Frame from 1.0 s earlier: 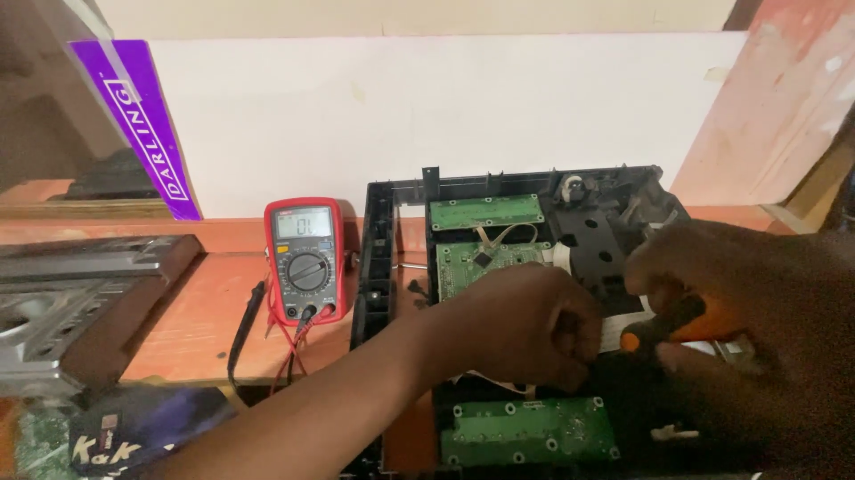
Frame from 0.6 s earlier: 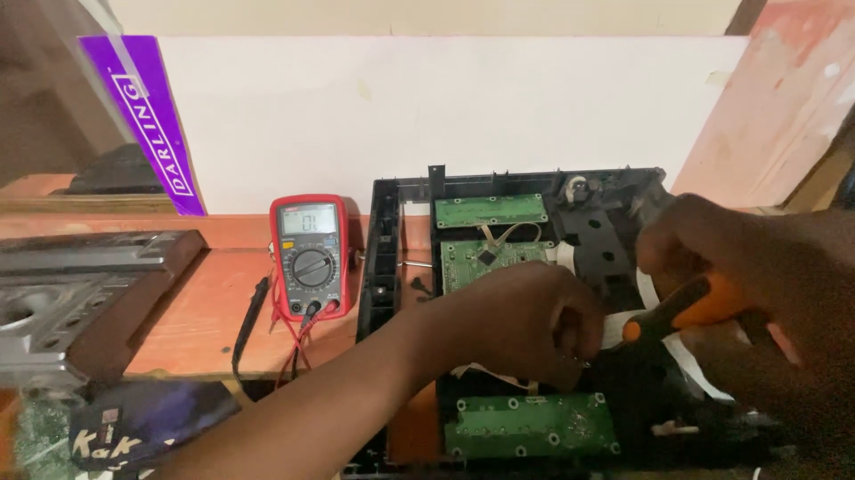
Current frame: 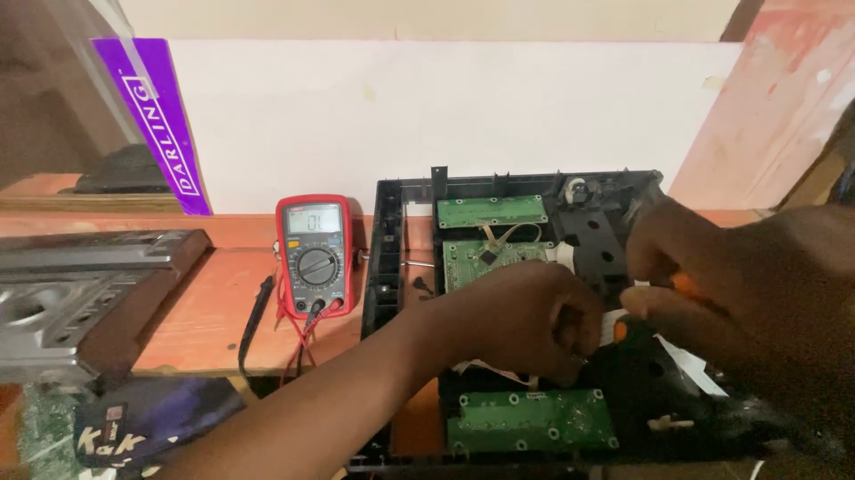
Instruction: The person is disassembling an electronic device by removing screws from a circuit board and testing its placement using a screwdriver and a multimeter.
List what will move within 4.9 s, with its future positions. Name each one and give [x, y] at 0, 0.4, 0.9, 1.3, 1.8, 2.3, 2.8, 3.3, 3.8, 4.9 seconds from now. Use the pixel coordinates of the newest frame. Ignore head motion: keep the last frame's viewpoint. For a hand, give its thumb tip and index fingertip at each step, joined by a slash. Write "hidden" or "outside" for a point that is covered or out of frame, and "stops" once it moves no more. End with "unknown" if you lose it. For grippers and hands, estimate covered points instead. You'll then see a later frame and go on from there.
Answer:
orange and black screwdriver: [647, 317] [638, 321] [640, 330] [629, 333] [628, 335] [626, 337] [630, 331] [638, 327] [640, 321] [637, 316]
right hand: [635, 310]/[663, 279] [634, 297]/[653, 304] [622, 299]/[639, 279] [618, 301]/[633, 274] [606, 306]/[653, 288] [606, 317]/[652, 297] [602, 317]/[670, 299] [624, 305]/[641, 294] [627, 302]/[664, 282] [651, 302]/[664, 279]

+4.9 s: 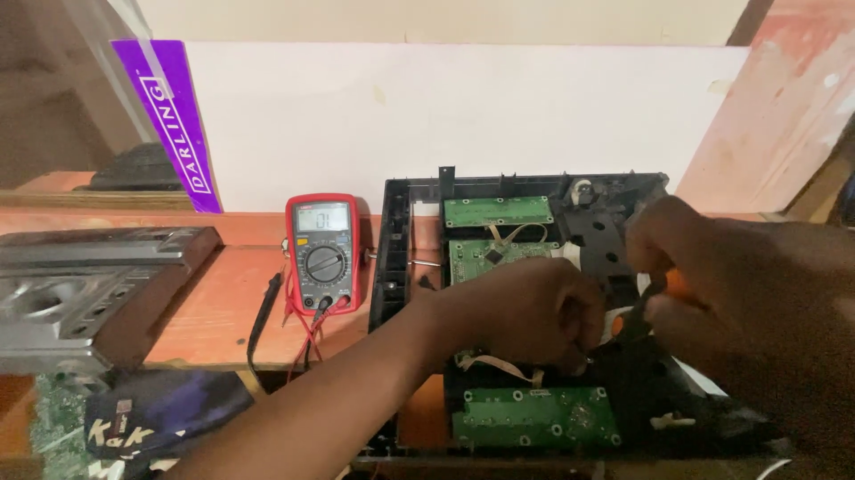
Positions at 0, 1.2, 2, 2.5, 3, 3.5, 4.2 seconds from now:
orange and black screwdriver: [643, 312] [674, 313] [558, 272] [523, 268] [514, 274] [513, 273] [515, 283]
left hand: [577, 363]/[587, 354] [583, 356]/[591, 350] [471, 363]/[465, 328] [484, 370]/[475, 314] [466, 362]/[475, 320] [475, 373]/[475, 312] [459, 369]/[476, 319]
right hand: [657, 299]/[670, 276] [647, 271]/[685, 300] [578, 265]/[567, 287] [505, 369]/[533, 286] [503, 374]/[521, 290] [506, 372]/[526, 293] [513, 369]/[520, 295]

